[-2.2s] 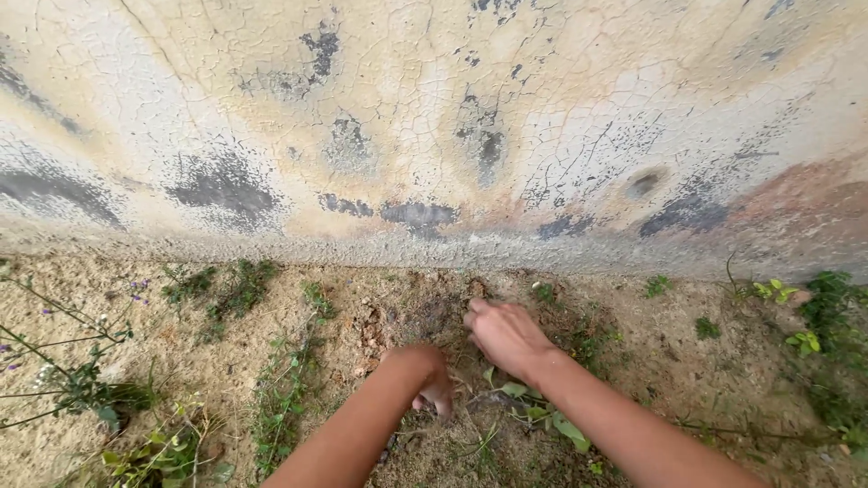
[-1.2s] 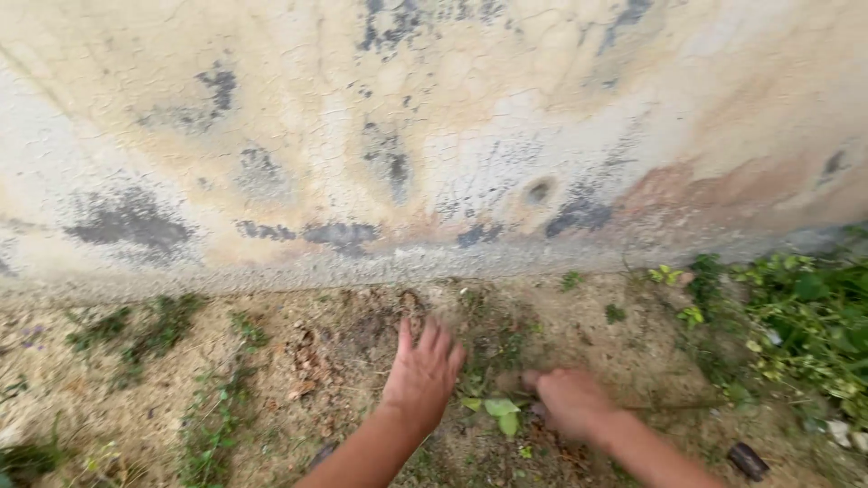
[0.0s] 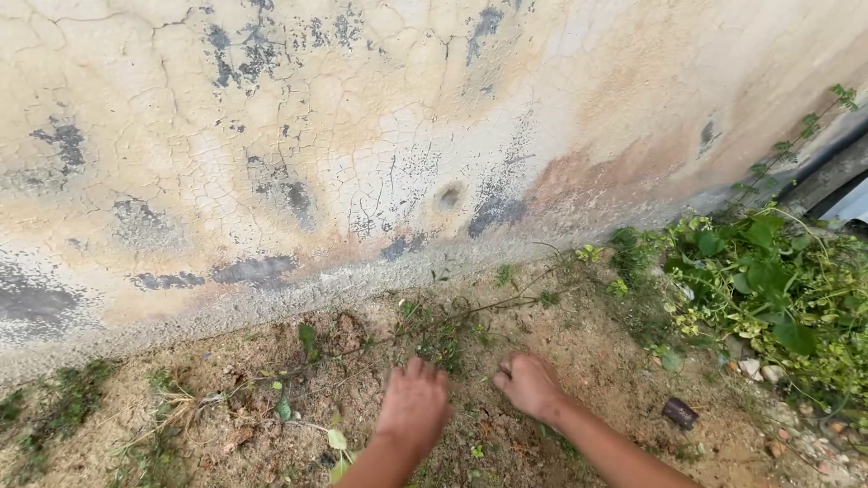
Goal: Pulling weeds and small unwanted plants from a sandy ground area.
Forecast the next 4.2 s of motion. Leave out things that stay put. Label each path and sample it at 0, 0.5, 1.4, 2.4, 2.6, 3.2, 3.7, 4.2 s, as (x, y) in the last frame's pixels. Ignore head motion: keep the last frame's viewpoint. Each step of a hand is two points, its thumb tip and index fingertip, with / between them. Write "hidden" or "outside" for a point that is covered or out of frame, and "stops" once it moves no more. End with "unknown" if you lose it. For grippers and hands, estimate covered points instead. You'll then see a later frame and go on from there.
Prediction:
long-stemmed weed with roots: (339, 354) (339, 354) (339, 354) (339, 354) (339, 354) (268, 368) hidden hidden
sprig with pale green leaves: (339, 458) (339, 458) outside (257, 425) (257, 425) hidden hidden hidden
small dark green weed tuft: (556, 434) (566, 434) (500, 340) stops
left hand: (432, 403)/(433, 379) (445, 404)/(431, 401) (376, 483)/(370, 431) (365, 402)/(363, 375) (394, 375)/(400, 321) (297, 358)/(288, 349) (319, 356)/(318, 309) (545, 317)/(523, 289)
right hand: (504, 378)/(511, 392) (544, 403)/(576, 409) (494, 465)/(521, 457) (467, 440)/(478, 421) (547, 449)/(556, 446) (660, 462)/(645, 459) (601, 409)/(589, 390) (621, 376)/(617, 373)

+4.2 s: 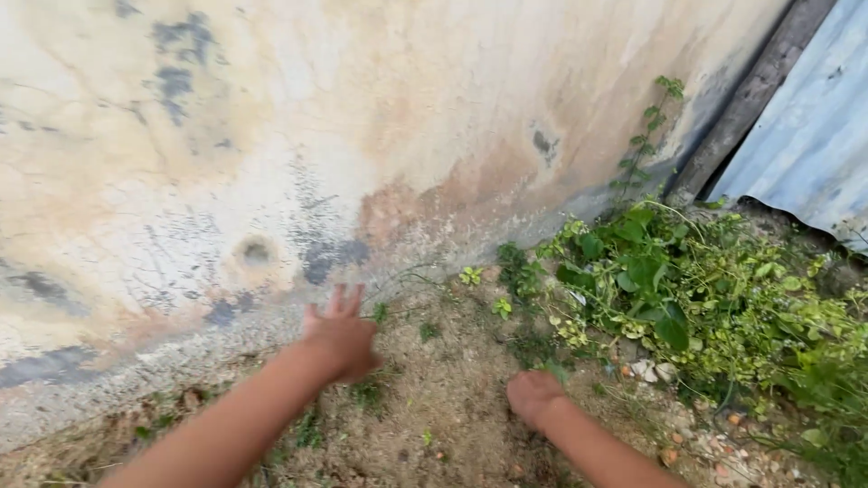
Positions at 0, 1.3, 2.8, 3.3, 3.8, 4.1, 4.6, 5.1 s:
left hand: (384, 367)/(371, 336) (448, 373)/(454, 352) (382, 359)/(375, 298) (399, 355)/(397, 305) (408, 358)/(407, 308) (410, 357)/(411, 307) (414, 345)/(421, 304) (421, 351)/(425, 309)
right hand: (530, 401)/(527, 398) (527, 367)/(531, 354) (519, 376)/(530, 377) (482, 335)/(495, 337) (525, 313)/(527, 305) (530, 313)/(531, 308) (538, 307)/(528, 312) (517, 400)/(519, 398)

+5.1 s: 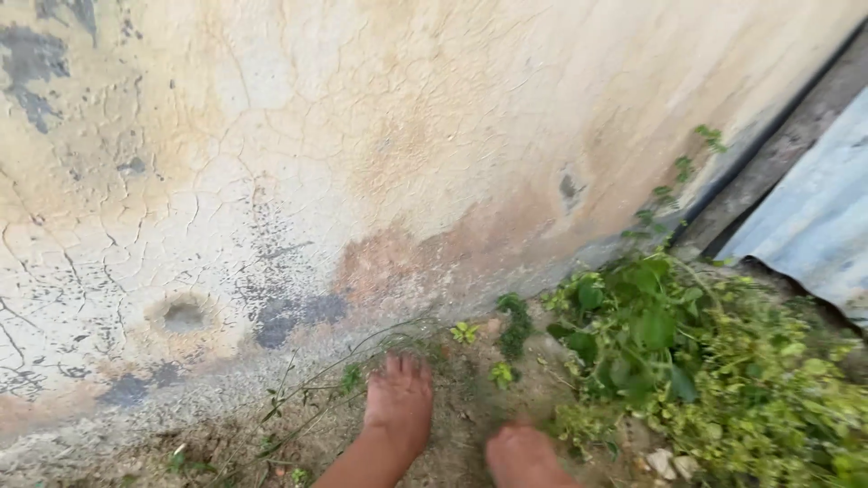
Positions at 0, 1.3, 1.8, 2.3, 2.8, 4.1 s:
long-stemmed weed with roots: (298, 423) (298, 423) (298, 423) (298, 423) (290, 377) (283, 425)
yellow-green seedling: (464, 332) (464, 332) (476, 344) (488, 355) (499, 365) (483, 450)
left hand: (416, 419)/(421, 361) (406, 390)/(421, 355) (439, 371)/(433, 357) (436, 369)/(430, 362) (374, 368)/(378, 361) (400, 429)/(395, 427)
right hand: (515, 468)/(516, 464) (516, 371)/(529, 379) (476, 355)/(466, 339) (481, 359)/(478, 360) (502, 354)/(522, 353) (469, 366)/(489, 381)

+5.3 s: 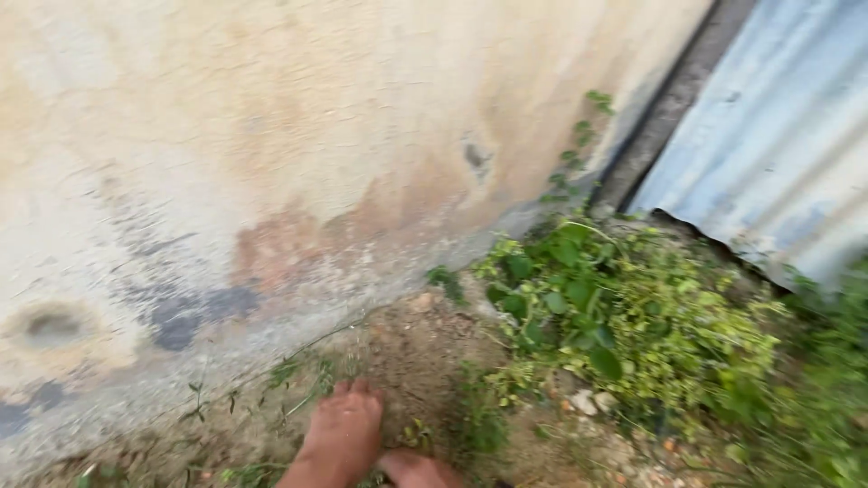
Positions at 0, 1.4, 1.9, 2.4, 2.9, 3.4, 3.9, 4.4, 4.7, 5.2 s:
feathery grass-like weed clump: (821, 420) (821, 420) outside outside outside (772, 470) outside outside outside outside
left hand: (367, 431)/(372, 403) outside outside outside outside outside outside outside outside outside
right hand: (393, 472)/(389, 459) outside outside outside outside outside outside outside outside outside

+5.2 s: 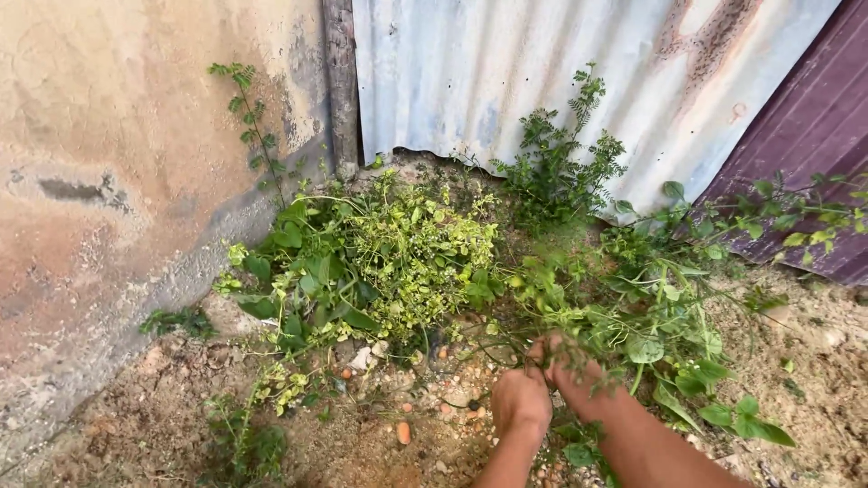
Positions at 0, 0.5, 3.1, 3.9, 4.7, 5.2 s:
feathery grass-like weed clump: (563, 339) (555, 386) outside outside hidden hidden
broad-leaved vine weed: (665, 342) (665, 342) (665, 342) (665, 342) (671, 367) (651, 361)
left hand: (534, 367)/(540, 393) (497, 394)/(501, 414) outside outside (610, 478)/(577, 442) (625, 437)/(609, 425)
right hand: (545, 359)/(536, 348) (516, 343)/(511, 347) (593, 438)/(602, 458) outside unknown

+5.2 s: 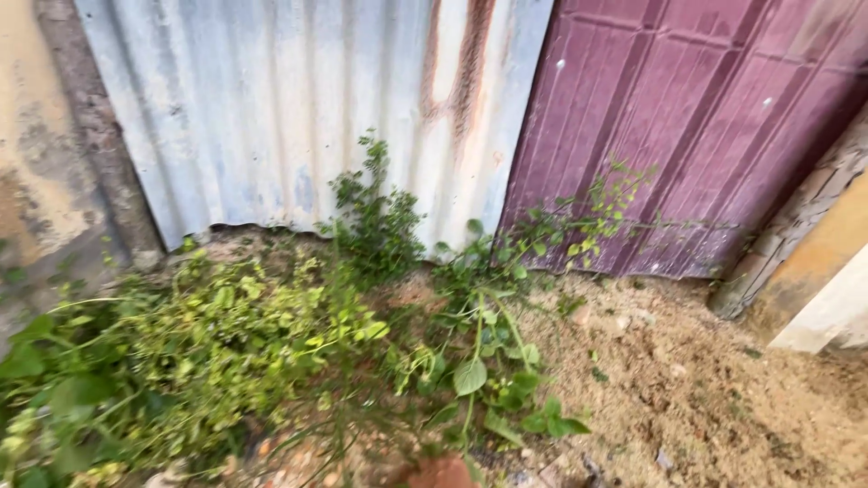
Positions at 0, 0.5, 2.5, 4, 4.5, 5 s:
broad-leaved vine weed: (486, 380) (494, 364) (472, 352) (382, 421) hidden hidden
left hand: (469, 462)/(455, 454) (507, 447)/(510, 452) (457, 417)/(437, 405) (334, 426)/(295, 438) (395, 444)/(357, 452) (455, 449)/(434, 474)

